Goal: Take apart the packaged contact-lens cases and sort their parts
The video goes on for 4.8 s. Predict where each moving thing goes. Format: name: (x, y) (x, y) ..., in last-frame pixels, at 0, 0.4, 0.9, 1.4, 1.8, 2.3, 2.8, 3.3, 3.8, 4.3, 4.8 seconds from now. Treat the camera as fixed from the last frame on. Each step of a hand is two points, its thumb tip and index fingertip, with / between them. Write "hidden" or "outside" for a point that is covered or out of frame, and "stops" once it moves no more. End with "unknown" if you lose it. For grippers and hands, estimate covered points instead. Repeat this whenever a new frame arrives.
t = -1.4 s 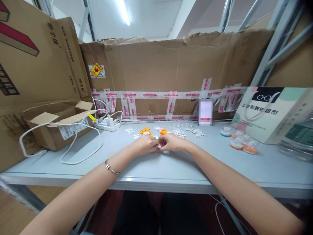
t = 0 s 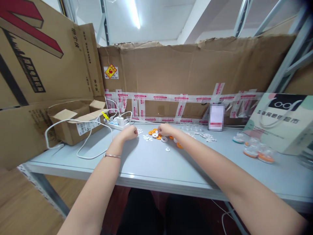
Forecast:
contact-lens case with orange base: (251, 152) (251, 152) (251, 152) (240, 150) (190, 160) (176, 152) (174, 149) (174, 152) (172, 151) (170, 149) (171, 148)
clear plastic cover: hidden hidden hidden (240, 145) (189, 154) (175, 146) (174, 144) (174, 143) (183, 120) (181, 127) hidden
small white gear: (168, 149) (168, 149) (168, 149) (158, 135) (135, 129) hidden hidden hidden hidden hidden hidden
left hand: (135, 136)/(137, 137) (144, 136)/(144, 138) (169, 148)/(172, 150) (157, 134)/(159, 136) (136, 128)/(136, 129) (138, 128)/(137, 129) (177, 159)/(170, 152) (176, 157)/(170, 152) (175, 156)/(167, 152) (175, 155)/(166, 152) (174, 151)/(169, 152)
right hand: (157, 132)/(157, 131) (168, 130)/(166, 129) (244, 127)/(248, 130) (234, 146)/(234, 143) (189, 156)/(184, 149) (173, 149)/(172, 143) (170, 151)/(175, 148) (172, 147)/(174, 145) (182, 122)/(183, 118) (175, 126)/(179, 123) (169, 143)/(175, 145)

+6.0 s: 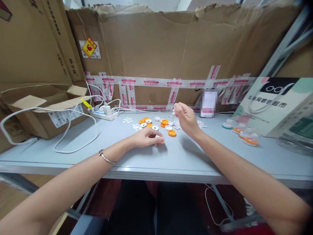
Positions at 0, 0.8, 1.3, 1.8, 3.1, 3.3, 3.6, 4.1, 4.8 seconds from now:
white lens basket holder: (175, 112) (163, 118) (160, 118) (165, 118) (159, 117) (159, 117) (158, 117) (162, 119) (163, 120)
left hand: (165, 139)/(164, 143) (161, 125)/(162, 116) (160, 121)/(162, 115) (162, 118)/(166, 118) (159, 119)/(160, 116) (158, 118)/(160, 116) (157, 117)/(160, 116) (161, 122)/(161, 120) (162, 122)/(165, 119)
right hand: (171, 108)/(175, 118) (160, 118)/(165, 126) (163, 118)/(161, 125) (167, 116)/(159, 117) (182, 115)/(183, 115) (188, 120)/(189, 120) (180, 122)/(184, 122) (162, 121)/(162, 121) (164, 118)/(160, 120)

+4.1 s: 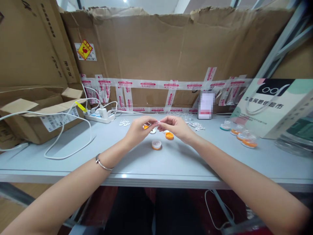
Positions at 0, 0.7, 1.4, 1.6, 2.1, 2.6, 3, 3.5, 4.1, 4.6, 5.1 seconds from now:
round white case insert: (156, 144) (156, 144) (156, 144) (156, 144) (156, 144) (156, 144) (156, 144) (157, 143) (157, 142) (157, 135) (167, 128)
left hand: (158, 126)/(158, 124) (158, 125)/(161, 123) (157, 127)/(160, 124) (158, 126)/(161, 122) (157, 124)/(159, 119) (157, 125)/(158, 125) (154, 127)/(152, 130) (157, 152)/(155, 140) (157, 150)/(155, 143) (158, 150)/(156, 143) (154, 150)/(157, 145)
right hand: (159, 124)/(159, 125) (160, 122)/(156, 123) (160, 122)/(157, 123) (162, 121)/(162, 123) (177, 122)/(178, 123) (176, 116)/(177, 118) (197, 123)/(203, 127) (167, 131)/(168, 130) (156, 150)/(158, 144) (156, 138)/(158, 136) (167, 131)/(166, 126)

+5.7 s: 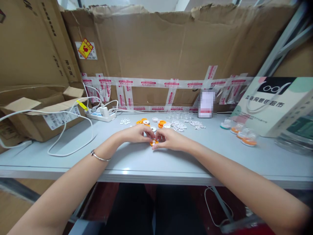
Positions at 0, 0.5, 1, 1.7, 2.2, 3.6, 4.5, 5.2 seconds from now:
left hand: (153, 142)/(155, 141) (154, 144)/(154, 145) (150, 143)/(152, 146) (152, 142)/(152, 145) (147, 135)/(148, 136) (144, 123)/(145, 124) (157, 147)/(154, 140) (154, 124)/(153, 124)
right hand: (153, 149)/(157, 141) (154, 148)/(153, 135) (156, 147)/(154, 135) (156, 146)/(153, 135) (155, 144)/(153, 133) (156, 145)/(156, 141) (155, 145)/(158, 142) (153, 121)/(154, 121)

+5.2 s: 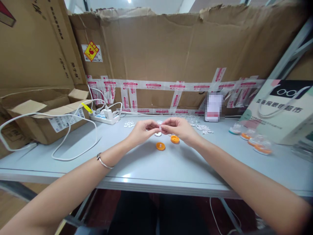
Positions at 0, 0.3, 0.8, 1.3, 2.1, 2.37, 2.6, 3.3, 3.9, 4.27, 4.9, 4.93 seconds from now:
contact-lens case with orange base: (160, 146) (160, 146) (161, 146) (161, 147) (164, 146) (164, 146) (162, 147) (161, 125) (158, 129) stops
small white gear: hidden hidden hidden hidden hidden hidden hidden (160, 147) (160, 147) (161, 146) (160, 141) (157, 138)
left hand: (162, 130)/(160, 129) (152, 128)/(152, 129) (141, 133)/(141, 134) (159, 143)/(157, 145) (162, 146)/(157, 147) (162, 145)/(158, 147) (161, 142)/(159, 143) (121, 135)/(124, 136) (150, 133)/(150, 134) (161, 148)/(164, 150) (159, 141)/(161, 144) (157, 138)/(159, 141)
right hand: (161, 127)/(162, 127) (161, 130)/(162, 129) (162, 151)/(161, 143) (164, 150)/(164, 148) (167, 149)/(163, 148) (167, 150)/(164, 148) (165, 150)/(164, 148) (160, 129)/(161, 125) (163, 122)/(165, 122) (236, 115)/(231, 115) (229, 128)/(228, 125) (228, 128)/(226, 125)

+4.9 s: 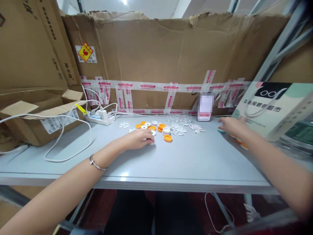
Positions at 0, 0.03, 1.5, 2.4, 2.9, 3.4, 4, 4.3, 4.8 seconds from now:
contact-lens case with teal base: (223, 129) (221, 128) (165, 139) (165, 143) (164, 146) (162, 146) (162, 146) (162, 144) (163, 137)
clear plastic cover: hidden hidden (165, 134) (165, 137) (170, 127) (198, 112) hidden hidden hidden
left hand: (151, 139)/(153, 143) (150, 137)/(152, 140) (166, 143)/(163, 138) (166, 148)/(167, 145) (166, 153)/(165, 149) (165, 153)/(165, 149) (165, 152)/(165, 149) (164, 149)/(163, 146) (164, 140)/(166, 138)
right hand: (218, 127)/(217, 123) (217, 127)/(215, 124) (160, 136)/(166, 134) (166, 138)/(160, 136) (175, 127)/(168, 121) (195, 112)/(197, 107) (192, 118)/(194, 112) (165, 133)/(172, 135) (161, 132)/(169, 140)

